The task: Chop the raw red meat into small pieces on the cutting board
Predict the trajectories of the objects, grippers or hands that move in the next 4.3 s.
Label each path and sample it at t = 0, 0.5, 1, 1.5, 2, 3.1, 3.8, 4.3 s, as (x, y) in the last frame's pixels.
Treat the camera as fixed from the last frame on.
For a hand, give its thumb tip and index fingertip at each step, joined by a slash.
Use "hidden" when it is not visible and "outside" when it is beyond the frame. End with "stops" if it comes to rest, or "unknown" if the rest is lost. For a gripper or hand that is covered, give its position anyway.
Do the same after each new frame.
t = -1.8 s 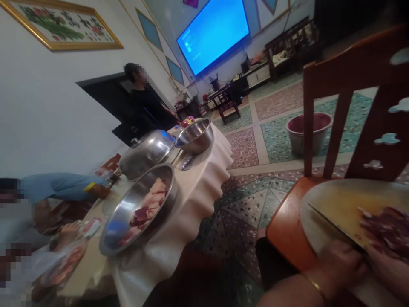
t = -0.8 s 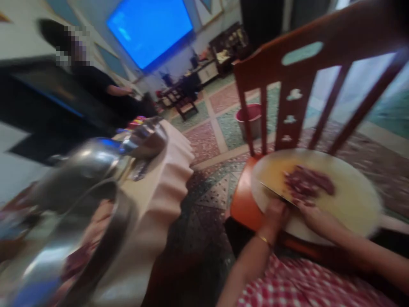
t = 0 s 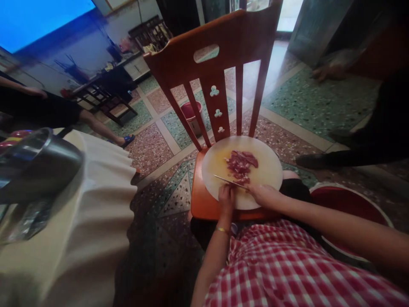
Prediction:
steel kitchen knife: (233, 183) (234, 185) (232, 177) (223, 181) (220, 181) (231, 186) stops
right hand: (253, 193)/(249, 191) (252, 192)/(247, 190) (249, 186)/(246, 184) (243, 188)/(240, 188) (240, 188)/(238, 188) (253, 196)/(245, 191) (254, 197)/(251, 196) (253, 197)/(247, 194)

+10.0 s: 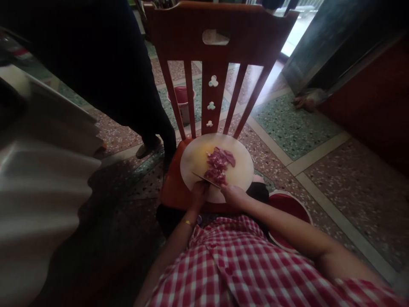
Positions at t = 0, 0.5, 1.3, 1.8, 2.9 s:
steel kitchen knife: (208, 181) (214, 179) (213, 181) (201, 176) (197, 174)
right hand: (224, 193)/(221, 191) (226, 190)/(225, 188) (229, 195)/(224, 189) (216, 187)/(213, 186) (215, 186)/(212, 185)

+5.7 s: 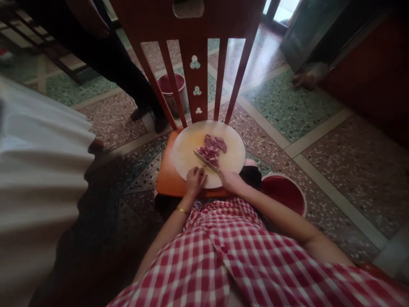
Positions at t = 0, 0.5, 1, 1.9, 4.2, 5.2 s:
steel kitchen knife: (208, 162) (197, 164) (207, 164) (200, 163) hidden (186, 156)
left hand: (205, 174)/(203, 169) (202, 171)/(204, 170) (203, 171)/(204, 169) (202, 172)/(205, 170) (202, 165)/(202, 163) (201, 168)/(202, 168)
right hand: (219, 175)/(219, 175) (213, 175)/(210, 173) (221, 176)/(221, 176) (216, 175)/(212, 171) unknown

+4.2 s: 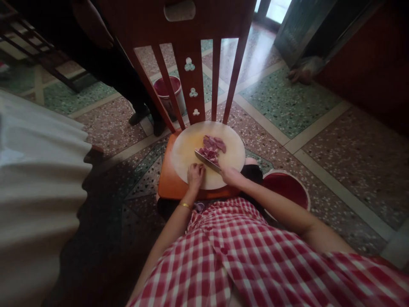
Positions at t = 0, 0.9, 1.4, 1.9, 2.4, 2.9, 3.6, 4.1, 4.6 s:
steel kitchen knife: hidden (185, 158) (201, 165) (201, 165) (200, 165) (208, 166) (189, 159) (188, 156) (195, 162)

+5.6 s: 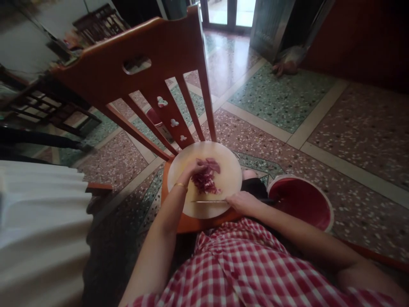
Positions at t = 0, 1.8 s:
strip of raw red meat: (202, 164) (200, 192)
left hand: (206, 168)/(205, 170) (202, 197)/(199, 193)

